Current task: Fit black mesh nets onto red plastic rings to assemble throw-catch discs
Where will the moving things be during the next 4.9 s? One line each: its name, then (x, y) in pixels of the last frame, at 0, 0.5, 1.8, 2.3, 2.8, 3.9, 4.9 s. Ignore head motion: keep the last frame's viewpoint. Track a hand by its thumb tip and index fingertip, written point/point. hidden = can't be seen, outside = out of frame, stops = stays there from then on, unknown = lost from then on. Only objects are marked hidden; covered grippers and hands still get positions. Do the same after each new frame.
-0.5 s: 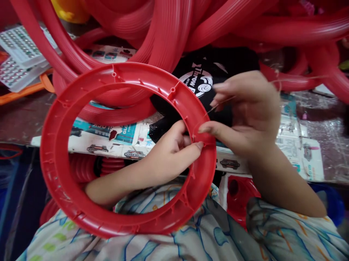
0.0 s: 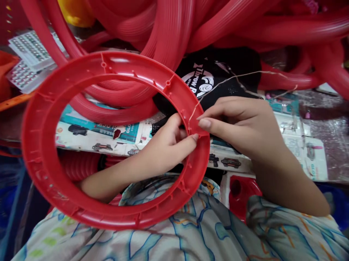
red plastic ring: (116, 141) (112, 135) (116, 149) (106, 146) (97, 150) (89, 152) (91, 161)
thin pale wire: (240, 75) (230, 91) (235, 145) (239, 159) hidden hidden hidden
left hand: (200, 135)/(198, 124) (201, 151)/(195, 145) (199, 164)/(197, 156) (195, 172)/(194, 165) (191, 186)/(195, 179) (182, 195)/(186, 191) (177, 207)/(178, 196)
right hand: (195, 120)/(198, 123) (197, 138)/(199, 142) (195, 146)/(191, 146) (194, 155)/(188, 157) unknown

